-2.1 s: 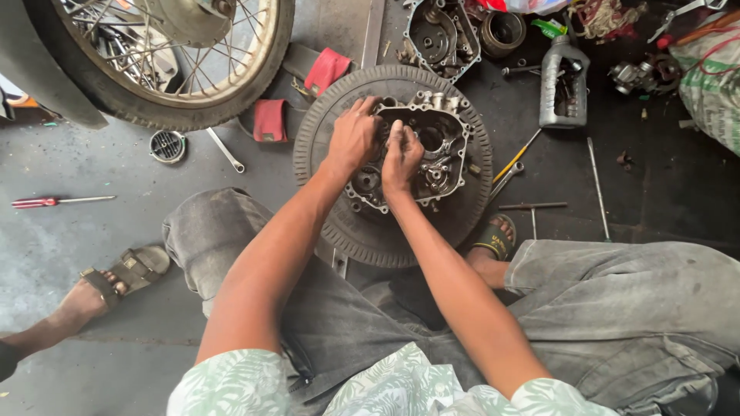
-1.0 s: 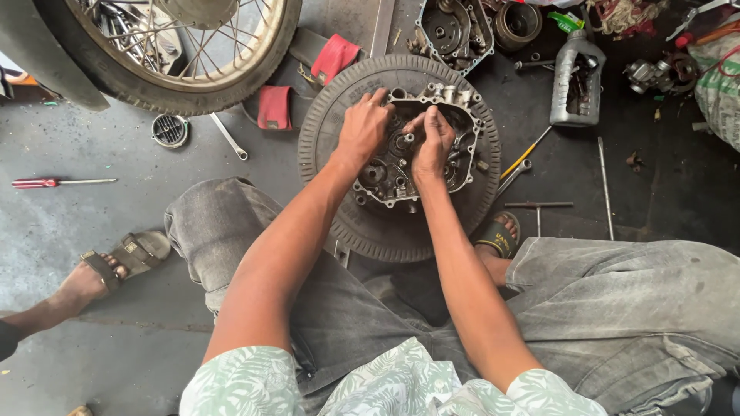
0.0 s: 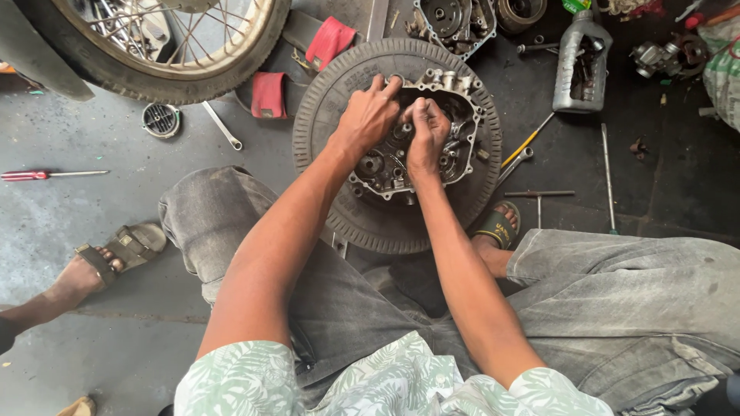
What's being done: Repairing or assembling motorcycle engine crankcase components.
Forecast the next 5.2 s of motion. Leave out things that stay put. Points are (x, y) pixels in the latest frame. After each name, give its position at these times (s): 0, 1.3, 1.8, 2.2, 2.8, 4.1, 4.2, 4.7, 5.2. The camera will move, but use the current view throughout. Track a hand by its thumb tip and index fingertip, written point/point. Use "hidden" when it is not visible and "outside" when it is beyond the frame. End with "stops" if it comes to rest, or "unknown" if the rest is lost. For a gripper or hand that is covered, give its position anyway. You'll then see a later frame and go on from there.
left hand: (393, 113)/(384, 114) (397, 106)/(392, 106) (399, 105)/(393, 104) (398, 106)/(393, 103) (397, 106)/(389, 109) (397, 104)/(393, 103) (398, 104)/(395, 100) (397, 106)/(390, 106) (394, 109)/(390, 108)
right hand: (419, 100)/(409, 120) (407, 134)/(424, 131) (417, 135)/(423, 129) (404, 134)/(426, 127) (410, 133)/(424, 126) (407, 135)/(430, 127) (404, 132)/(427, 126) (408, 135)/(430, 126) (418, 144)/(435, 129)

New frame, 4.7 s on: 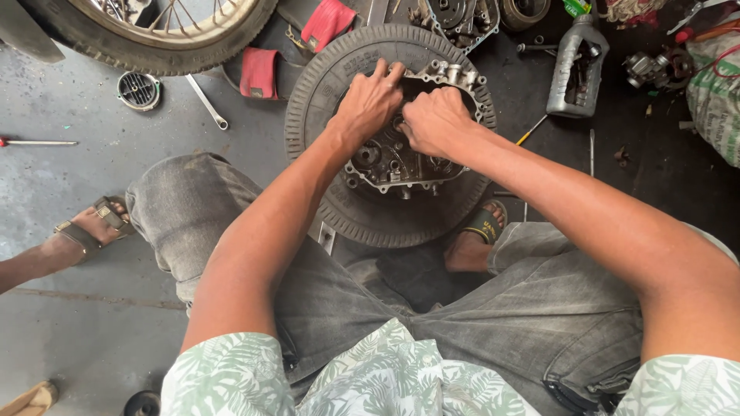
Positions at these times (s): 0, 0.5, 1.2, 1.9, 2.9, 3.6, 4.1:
right hand: (402, 130)/(425, 122) (412, 140)/(429, 126) (423, 131)/(415, 122) (400, 131)/(418, 125) (395, 130)/(414, 127) (400, 126)/(417, 124) (401, 128)/(412, 118)

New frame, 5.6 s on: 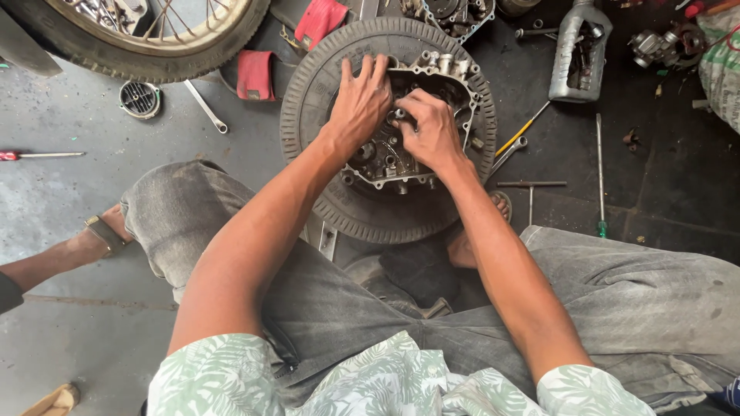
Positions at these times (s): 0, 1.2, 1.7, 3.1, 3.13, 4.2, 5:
left hand: (381, 96)/(377, 72) (381, 101)/(378, 86) (385, 98)/(381, 89) stops
right hand: (403, 121)/(398, 102) (401, 118)/(396, 104) (392, 88)/(400, 114) (394, 83)/(391, 102) (390, 84)/(389, 107) (380, 88)/(389, 111) (386, 86)/(390, 114)

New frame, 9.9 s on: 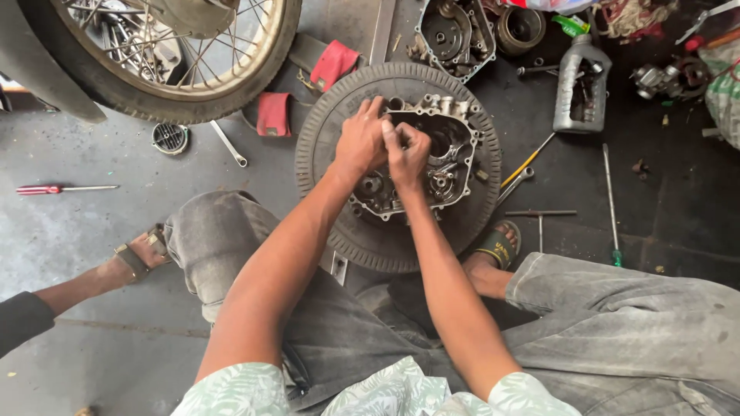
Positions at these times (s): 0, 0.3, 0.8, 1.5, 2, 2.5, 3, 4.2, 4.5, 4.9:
left hand: (391, 138)/(387, 127) (390, 137)/(386, 126) (389, 138)/(387, 127) (391, 145)/(385, 128) (393, 129)/(387, 114) (386, 125)/(384, 110) (387, 133)/(379, 115) (384, 144)/(389, 128) (388, 137)/(389, 129) (379, 149)/(389, 124)
right hand: (385, 123)/(391, 148) (387, 124)/(397, 150) (384, 128)/(390, 149) (380, 134)/(388, 149) (377, 127)/(392, 138) (411, 152)/(413, 138) (392, 142)/(397, 135) (391, 121)/(397, 140) (387, 118)/(395, 137) (395, 115)/(397, 138)

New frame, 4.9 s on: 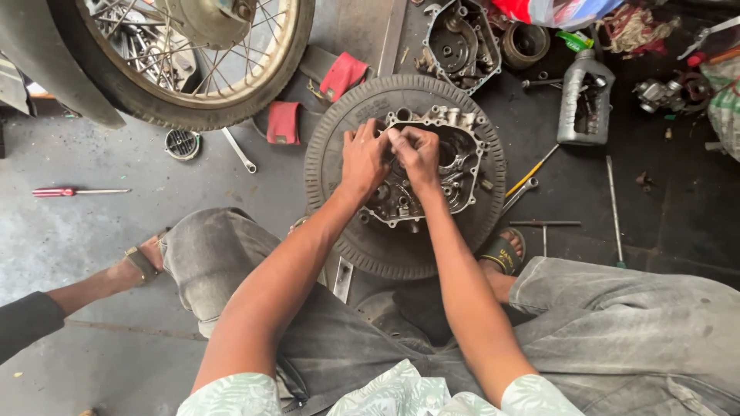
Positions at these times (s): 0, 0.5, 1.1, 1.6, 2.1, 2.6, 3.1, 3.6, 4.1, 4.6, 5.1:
open metal engine crankcase half: (422, 165) (422, 169) (424, 171) (421, 172) (427, 179) (425, 175) (422, 179) (416, 186) (418, 185) (426, 179) (420, 179)
left hand: (383, 161)/(392, 137) (393, 152)/(393, 136) (396, 146)/(396, 138) (396, 154)/(396, 135) (397, 155)/(403, 143) (395, 164)/(397, 151) (392, 162)/(392, 155) (385, 170)/(381, 160) (382, 172)/(382, 162) (393, 186)/(402, 160) (391, 159)/(390, 148)
right hand: (398, 129)/(400, 150) (394, 135)/(397, 152) (396, 144)/(400, 154) (398, 158)/(416, 158) (413, 179)/(421, 170) (417, 182)/(423, 171) (413, 183)/(423, 176) (410, 193)/(422, 186) (422, 190)/(430, 180) (421, 179)/(426, 177) (399, 178)/(414, 172)

